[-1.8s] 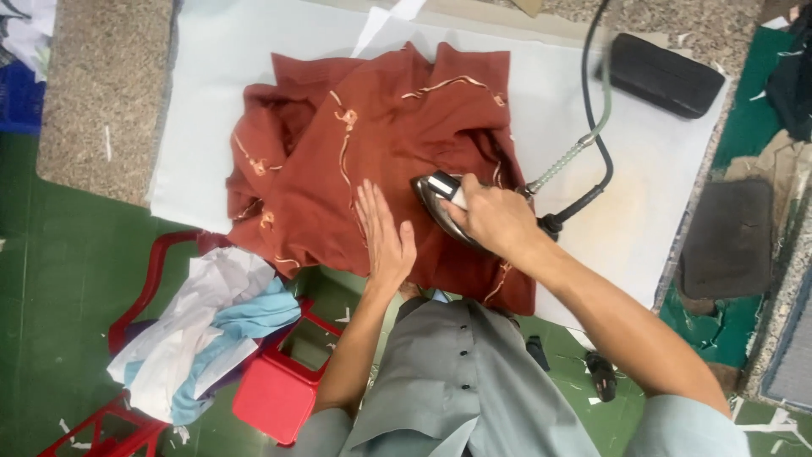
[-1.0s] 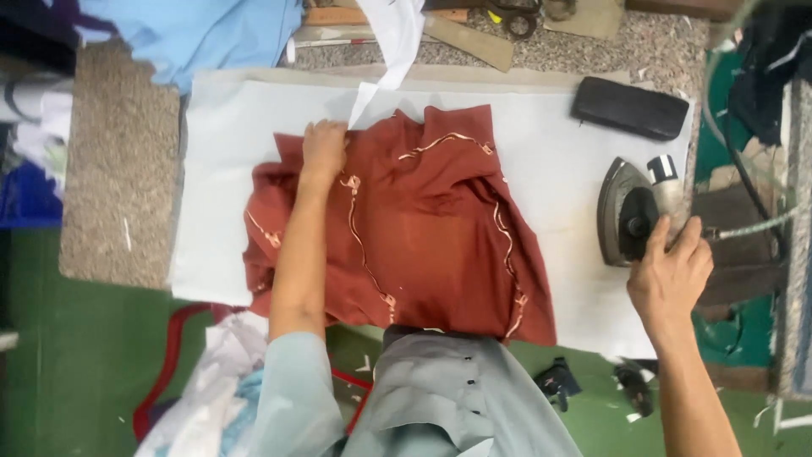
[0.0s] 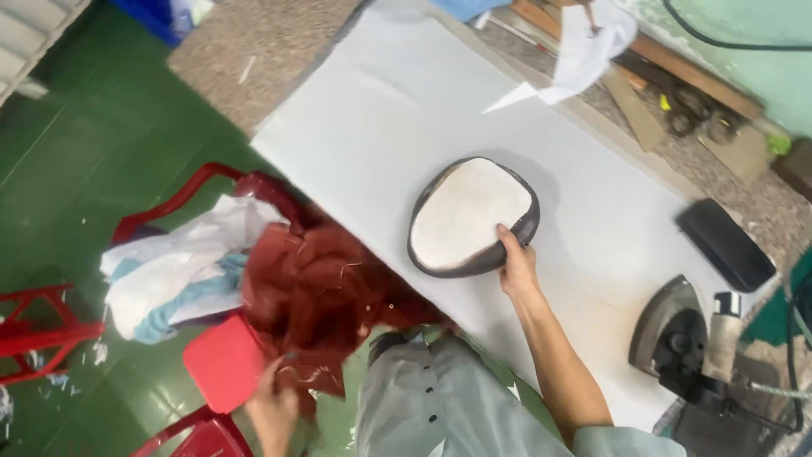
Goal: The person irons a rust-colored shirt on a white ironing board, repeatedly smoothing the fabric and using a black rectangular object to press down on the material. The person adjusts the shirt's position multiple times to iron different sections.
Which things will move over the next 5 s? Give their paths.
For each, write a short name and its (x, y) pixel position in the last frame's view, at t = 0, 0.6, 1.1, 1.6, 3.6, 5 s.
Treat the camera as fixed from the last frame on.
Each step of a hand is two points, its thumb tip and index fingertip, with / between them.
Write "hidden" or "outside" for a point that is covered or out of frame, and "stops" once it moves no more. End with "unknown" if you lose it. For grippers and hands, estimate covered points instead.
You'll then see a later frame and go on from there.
rust-colored patterned shirt: (317, 292) (379, 312) (479, 342) (490, 340) (185, 211) (409, 152)
white-topped oval pressing pad: (472, 216) (320, 128) (320, 128) (320, 128) (320, 128) hidden
white fabric piece: (586, 47) (586, 47) (586, 47) (625, 32) hidden hidden
left hand: (281, 388)/(277, 361) (368, 338)/(375, 309) (529, 236)/(536, 228) (597, 40)/(588, 21) (169, 95)/(207, 149) (514, 282)/(539, 236)
right hand: (500, 226)/(497, 229) (391, 303)/(372, 285) (507, 345)/(512, 331) (530, 325)/(524, 329) (291, 241)/(291, 224) (495, 310)/(505, 302)

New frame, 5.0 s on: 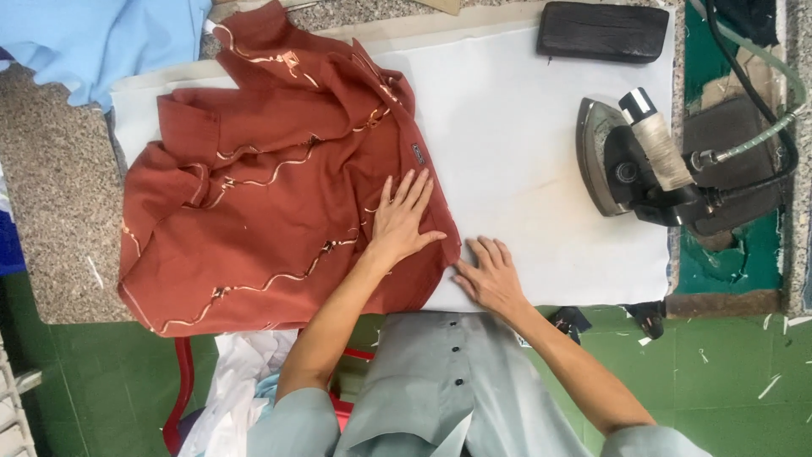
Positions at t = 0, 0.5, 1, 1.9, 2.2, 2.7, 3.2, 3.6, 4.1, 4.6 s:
steam iron with wrapped handle: (631, 163) (631, 163) (629, 162) (489, 257) (477, 228) (475, 226) (476, 229) (481, 240) (467, 199) (467, 197)
left hand: (446, 239)/(432, 181) (452, 235)/(435, 179) (451, 232)/(435, 176) (441, 173)/(441, 144) (434, 152)/(433, 124) (296, 270)/(291, 271) (404, 144)/(420, 117) (427, 110)/(413, 112) (407, 133)/(400, 117) (370, 202)/(350, 190)
right hand: (453, 275)/(456, 259) (452, 272)/(455, 259) (664, 177)/(677, 161) (463, 248)/(491, 241) (449, 209)/(478, 212) (454, 214)/(476, 211) (450, 211)/(477, 211) (451, 229)/(481, 234) (441, 176)/(469, 183) (443, 177)/(468, 180)

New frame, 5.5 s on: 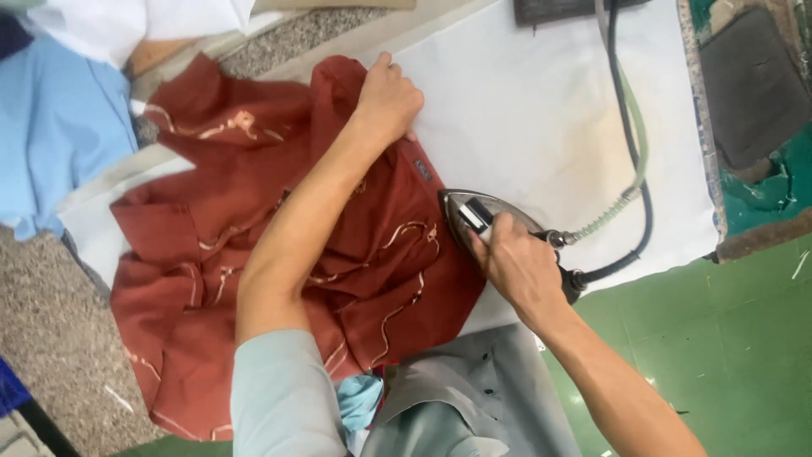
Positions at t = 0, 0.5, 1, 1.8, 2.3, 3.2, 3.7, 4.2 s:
rust-colored patterned shirt: (285, 241) (281, 274) stops
steam iron with wrapped handle: (501, 237) (487, 226) (492, 232) (483, 215) (505, 255) (535, 203) (662, 90) (661, 104)
black rectangular pressing block: (571, 9) (567, 9) (349, 359) (394, 434) (388, 398) (426, 338) (472, 213) (483, 247)
left hand: (422, 140)/(403, 113) (523, 52)/outside (383, 333)/(335, 278) (401, 434)/(433, 383) (383, 401)/(421, 357) (434, 340)/(407, 324) (494, 211)/(452, 199) (490, 286)/(460, 267)
right hand: (471, 236)/(504, 238) (456, 214)/(488, 215) (467, 231)/(495, 225) (455, 209)/(487, 203) (478, 251)/(511, 247) (513, 213)/(538, 193) (699, 134)/(716, 83) (477, 231)/(449, 237)

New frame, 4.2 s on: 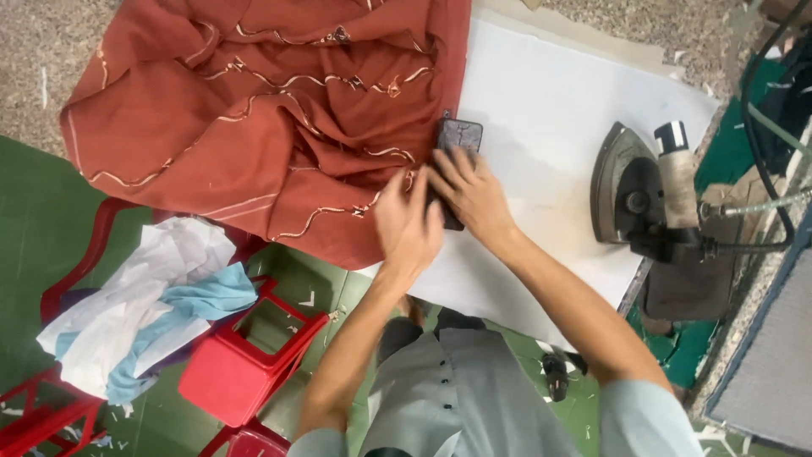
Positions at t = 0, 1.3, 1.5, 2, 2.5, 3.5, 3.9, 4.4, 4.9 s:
black rectangular pressing block: (454, 171) (484, 156) (481, 164) (480, 171) (478, 206) (480, 182) (486, 148) (486, 155) (479, 191)
left hand: (434, 207)/(427, 170) (437, 271)/(424, 241) (425, 251)/(419, 239) (422, 241)/(427, 233) (423, 240)/(426, 234) (422, 236)/(425, 232) (419, 234)/(422, 231) (418, 236)/(420, 232) (411, 235)/(414, 236)
right hand: (451, 185)/(430, 167) (439, 176)/(448, 134) (439, 157)/(446, 137) (439, 162)/(444, 153) (438, 190)/(443, 184) (442, 162)/(449, 164) (445, 132)/(453, 135) (450, 137)/(460, 144) (445, 169)/(454, 178)

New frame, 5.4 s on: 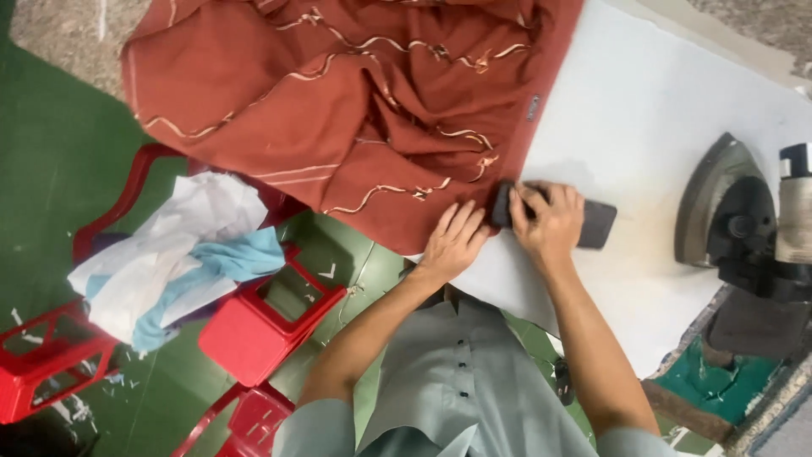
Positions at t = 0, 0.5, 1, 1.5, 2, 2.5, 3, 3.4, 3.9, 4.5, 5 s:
rust-colored patterned shirt: (343, 89) (343, 89) (343, 89) (343, 89) (343, 89) (343, 89) (357, 19) (349, 5) (354, 31) (376, 39) (370, 41)
black rectangular pressing block: (554, 215) (554, 215) (553, 211) (559, 192) (563, 180) (568, 161) (553, 193) (663, 37) stops
left hand: (487, 230)/(486, 225) (486, 227)/(483, 224) (488, 226)/(485, 223) (488, 227)/(482, 222) (486, 225)/(482, 221) (488, 225)/(483, 219) (502, 169)/(499, 178) outside (302, 196)/(306, 192) (502, 182)/(528, 158) (484, 187)/(503, 149)
right hand: (515, 185)/(521, 187) (517, 184)/(521, 186) (520, 181)/(525, 183) (525, 164)/(531, 168) (528, 153)/(534, 159) (537, 130)/(542, 138) (533, 146)/(538, 150) (649, 2)/outside (525, 120)/(532, 110) (486, 212)/(478, 216) (772, 255)/outside

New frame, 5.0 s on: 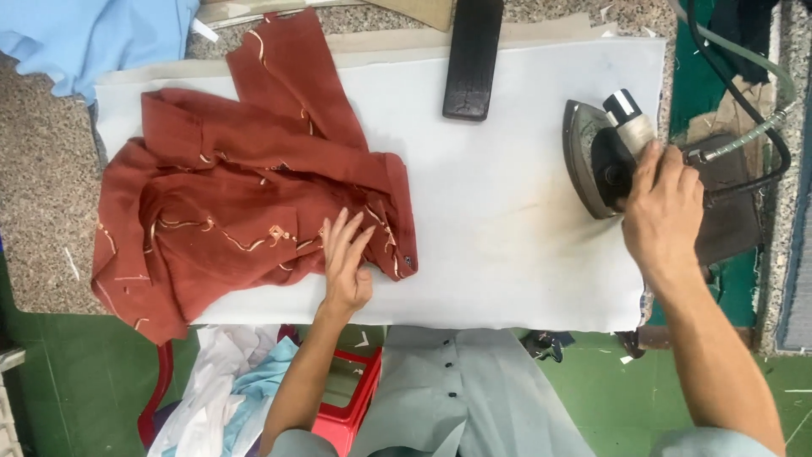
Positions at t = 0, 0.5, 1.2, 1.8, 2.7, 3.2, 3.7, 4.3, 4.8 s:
rust-colored patterned shirt: (254, 190) (254, 190) (254, 190) (248, 195) (265, 185) (263, 185) (258, 176) (275, 176) (274, 179)
steam iron with wrapped handle: (615, 159) (574, 159) (530, 209) (556, 214) (469, 232) (470, 232) (473, 236) (452, 169) (445, 184)
left hand: (363, 273)/(372, 229) (331, 300)/(328, 260) (373, 215)/(368, 202) (409, 186)/(415, 154) (377, 128)/(377, 112) (455, 132)/(462, 101) (430, 157)/(424, 147) (377, 124)/(370, 112) (426, 77)/(427, 54)
right hand: (639, 190)/(660, 141) (562, 151)/(582, 129) (513, 205)/(536, 185) (553, 241)/(573, 191) (431, 229)/(458, 220) (433, 227)/(458, 217) (435, 233)/(459, 218) (430, 141)/(453, 153) (430, 147)/(453, 165)

